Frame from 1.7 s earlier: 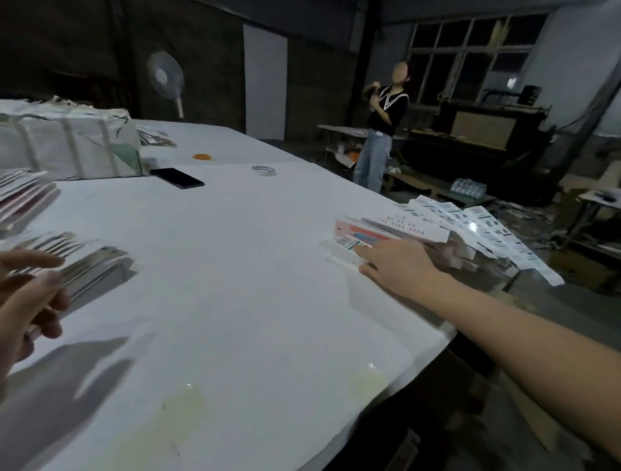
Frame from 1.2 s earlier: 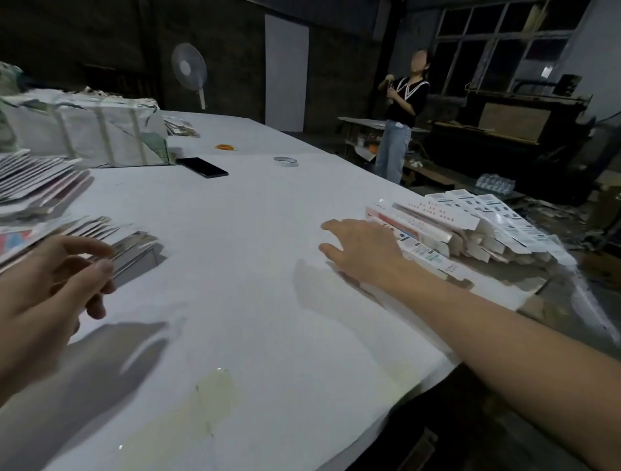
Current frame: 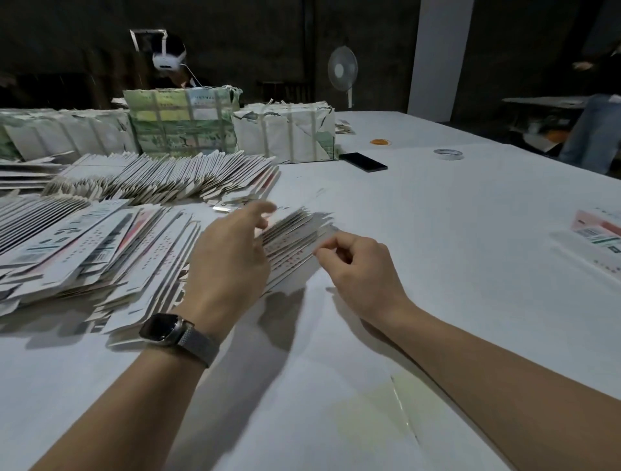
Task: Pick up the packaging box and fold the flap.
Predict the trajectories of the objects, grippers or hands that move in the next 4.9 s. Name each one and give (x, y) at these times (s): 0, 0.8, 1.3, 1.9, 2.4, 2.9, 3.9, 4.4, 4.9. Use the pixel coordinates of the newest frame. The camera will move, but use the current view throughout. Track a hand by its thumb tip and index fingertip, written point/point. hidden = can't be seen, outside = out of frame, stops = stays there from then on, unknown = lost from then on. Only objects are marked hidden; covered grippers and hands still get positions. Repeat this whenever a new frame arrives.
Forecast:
white printed toothbrush box: (286, 254) (285, 231) (309, 245) (315, 247) (320, 262) (338, 276) (340, 309) (337, 312) (333, 312)
left hand: (252, 236)/(272, 200) (252, 198)/(312, 205) (286, 212)/(327, 216) (298, 213)/(326, 219) (299, 216)/(302, 224) (317, 225)/(316, 233) (317, 236)/(321, 213) (315, 236)/(321, 218) (315, 238)/(316, 211)
right hand: (320, 251)/(316, 262) (300, 244)/(285, 221) (310, 235)/(303, 220) (322, 235)/(307, 221) (323, 238)/(305, 225) (339, 230)/(330, 190) (343, 222)/(339, 214) (341, 228)/(343, 222) (339, 231)/(340, 208)

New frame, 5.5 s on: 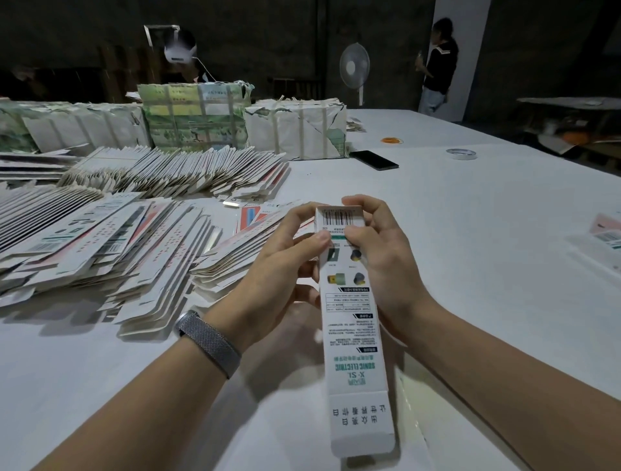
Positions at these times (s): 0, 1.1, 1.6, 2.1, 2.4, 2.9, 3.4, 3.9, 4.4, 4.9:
white printed toothbrush box: (350, 313) (359, 340) (353, 335) (341, 339) (340, 340) (339, 343) (334, 326) (334, 324) (330, 323) (347, 307)
left hand: (330, 235)/(337, 215) (322, 225)/(330, 245) (328, 228)/(337, 246) (332, 237)/(344, 225) (333, 237)/(339, 225) (333, 236)/(346, 226) (315, 222)/(326, 211) (315, 221)/(323, 213) (315, 222)/(326, 211) (309, 211)/(306, 213)
right hand: (345, 229)/(341, 204) (332, 234)/(336, 239) (337, 233)/(347, 242) (339, 233)/(342, 241) (342, 230)/(346, 241) (352, 229)/(349, 235) (331, 229)/(341, 207) (333, 227)/(347, 214) (333, 226)/(346, 217) (321, 236)/(319, 225)

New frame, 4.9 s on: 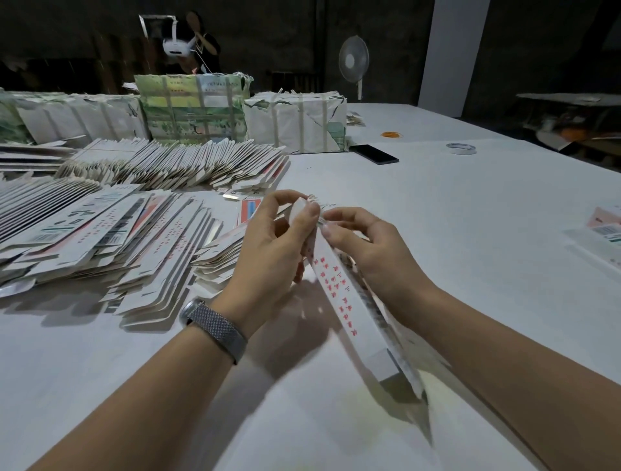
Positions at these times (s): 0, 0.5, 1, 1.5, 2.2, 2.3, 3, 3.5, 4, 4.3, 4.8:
white printed toothbrush box: (351, 296) (461, 277) outside outside hidden hidden hidden hidden hidden hidden hidden
white printed toothbrush box: hidden hidden hidden hidden (297, 240) (300, 241) (331, 187) (318, 234) (323, 227) (330, 232) (333, 235)
left hand: (312, 202)/(308, 204) (298, 207)/(308, 191) (305, 228)/(322, 217) (321, 240)/(333, 235) (283, 242)/(272, 214) (281, 243)/(275, 209) (294, 202)/(305, 176) (297, 204)/(320, 191) (305, 206)/(343, 209) (321, 213)/(347, 203) (329, 215)/(326, 174)
right hand: (324, 227)/(322, 217) (389, 225)/(388, 191) outside (414, 223)/(403, 218) (326, 257)/(316, 262) (329, 258)/(317, 261) (337, 225)/(339, 218) (333, 226)/(319, 225) (331, 228)/(325, 212) (335, 223)/(324, 228) (340, 222)/(326, 221)

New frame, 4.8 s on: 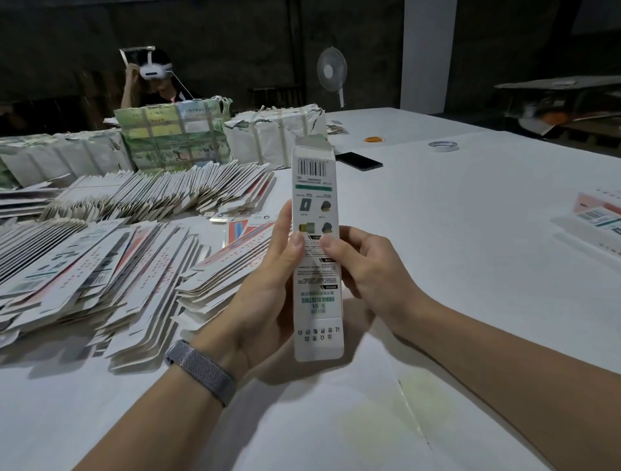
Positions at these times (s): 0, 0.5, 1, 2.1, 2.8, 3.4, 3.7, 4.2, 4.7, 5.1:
white printed toothbrush box: (316, 253) (313, 251) (337, 278) (333, 311) (338, 320) (338, 321) (331, 325) (339, 326) (347, 337) (348, 341)
left hand: (308, 234)/(303, 192) (302, 228)/(300, 197) (328, 257)/(317, 224) (301, 238)/(310, 219) (306, 239)/(312, 223) (308, 240)/(314, 226) (308, 242)/(310, 218) (313, 244)/(316, 224) (320, 248)/(327, 230) (322, 252)/(329, 235)
right hand: (322, 238)/(308, 238) (324, 239)/(309, 242) (339, 227)/(322, 222) (322, 256)/(314, 203) (331, 249)/(320, 228) (331, 245)/(334, 209) (327, 251)/(322, 220) (327, 248)/(320, 215) (339, 220)/(342, 238) (339, 236)/(335, 234)

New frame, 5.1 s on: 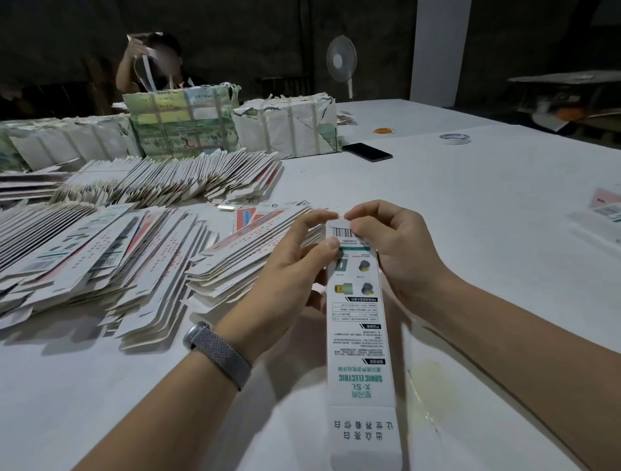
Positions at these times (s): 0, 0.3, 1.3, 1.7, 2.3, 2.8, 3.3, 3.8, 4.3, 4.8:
white printed toothbrush box: (357, 328) (361, 329) (365, 338) (362, 338) (364, 340) (368, 341) (349, 317) (348, 315) (335, 324) (340, 319)
left hand: (334, 239)/(341, 222) (342, 241)/(344, 221) (353, 257)/(346, 216) (354, 250)/(347, 223) (351, 257)/(344, 218) (353, 252)/(346, 232) (326, 235)/(322, 214) (325, 233)/(325, 209) (326, 236)/(333, 213) (319, 232)/(326, 215)
right hand: (350, 224)/(346, 222) (341, 225)/(349, 229) (349, 220)/(354, 239) (358, 208)/(350, 235) (348, 223)/(359, 233) (349, 225)/(359, 238) (336, 226)/(339, 203) (335, 224)/(340, 210) (334, 229)/(350, 223) (334, 221)/(339, 220)

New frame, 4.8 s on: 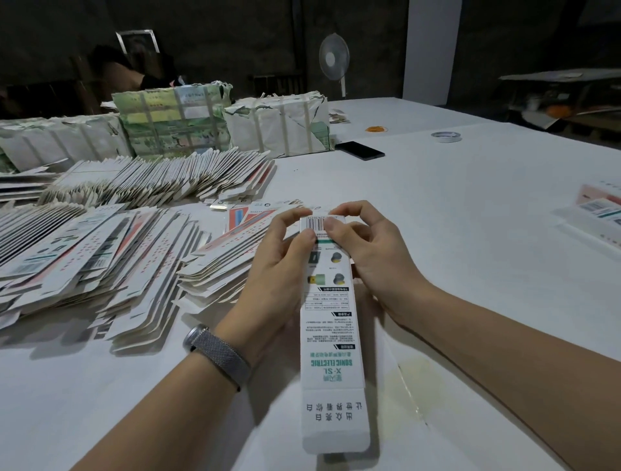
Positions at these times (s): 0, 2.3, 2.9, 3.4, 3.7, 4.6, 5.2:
white printed toothbrush box: (330, 317) outside hidden hidden hidden hidden hidden
white printed toothbrush box: hidden hidden (288, 249) (316, 199) (315, 248) (317, 266) (307, 261)
left hand: (311, 230)/(317, 214) (291, 233)/(306, 229) (275, 255)/(275, 212) (284, 226)/(271, 171) (305, 229)/(319, 212) (286, 201)/(324, 207) (288, 205)/(287, 179)
right hand: (325, 220)/(331, 219) (431, 187)/(430, 187) (319, 238)/(310, 242) (330, 209)/(332, 205) (322, 226)/(326, 204) (304, 229)/(300, 213) (311, 237)/(301, 226)

